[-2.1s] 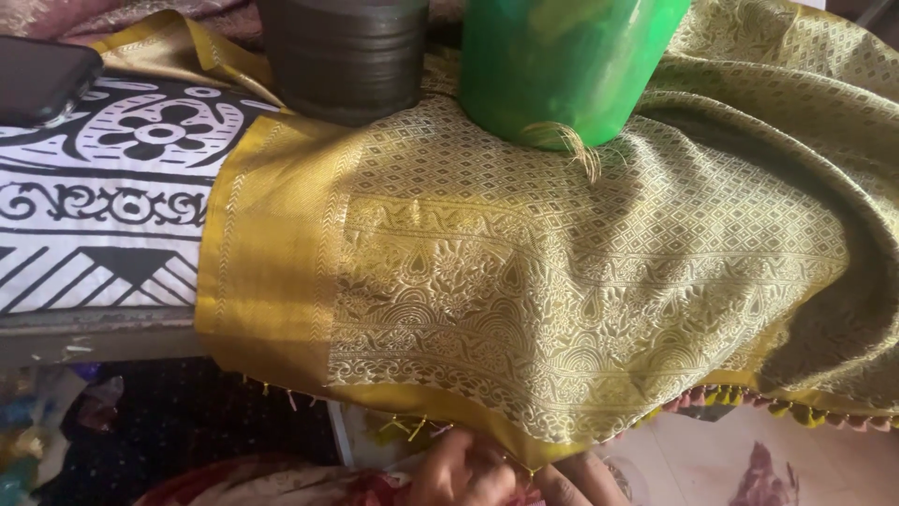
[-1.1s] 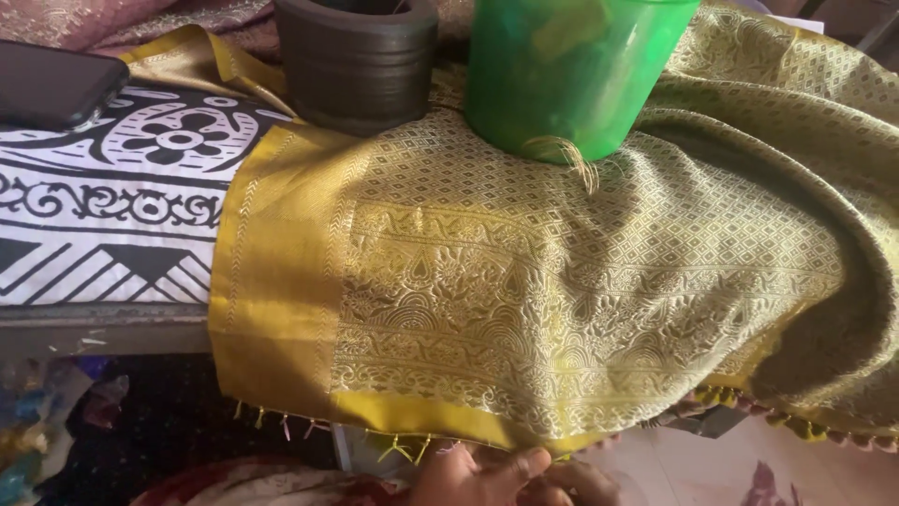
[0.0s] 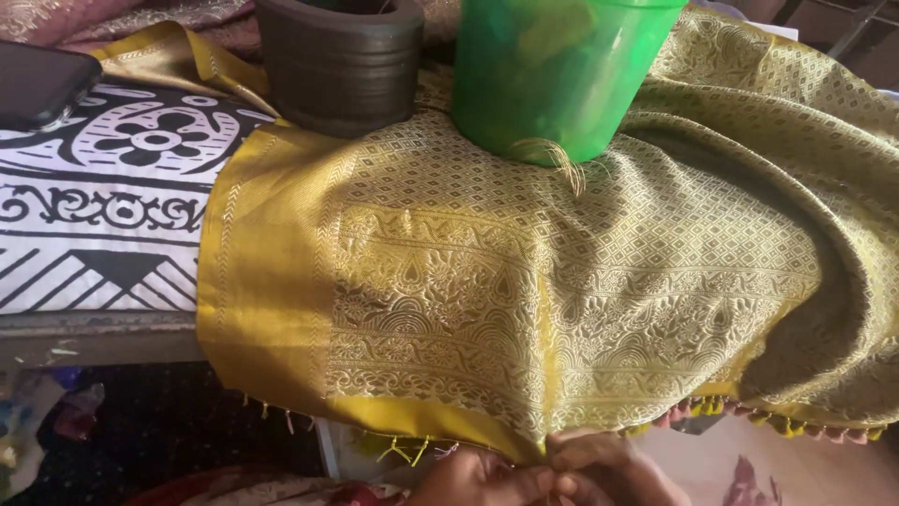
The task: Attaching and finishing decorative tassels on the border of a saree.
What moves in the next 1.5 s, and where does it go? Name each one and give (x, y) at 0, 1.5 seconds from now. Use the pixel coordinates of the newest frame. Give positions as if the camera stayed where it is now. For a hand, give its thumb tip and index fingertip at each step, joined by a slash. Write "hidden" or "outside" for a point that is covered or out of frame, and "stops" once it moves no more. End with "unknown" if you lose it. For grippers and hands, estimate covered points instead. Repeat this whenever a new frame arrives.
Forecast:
left hand: (543, 475)/(552, 466) (539, 448)/(557, 450)
right hand: (575, 471)/(572, 462) (590, 483)/(580, 475)

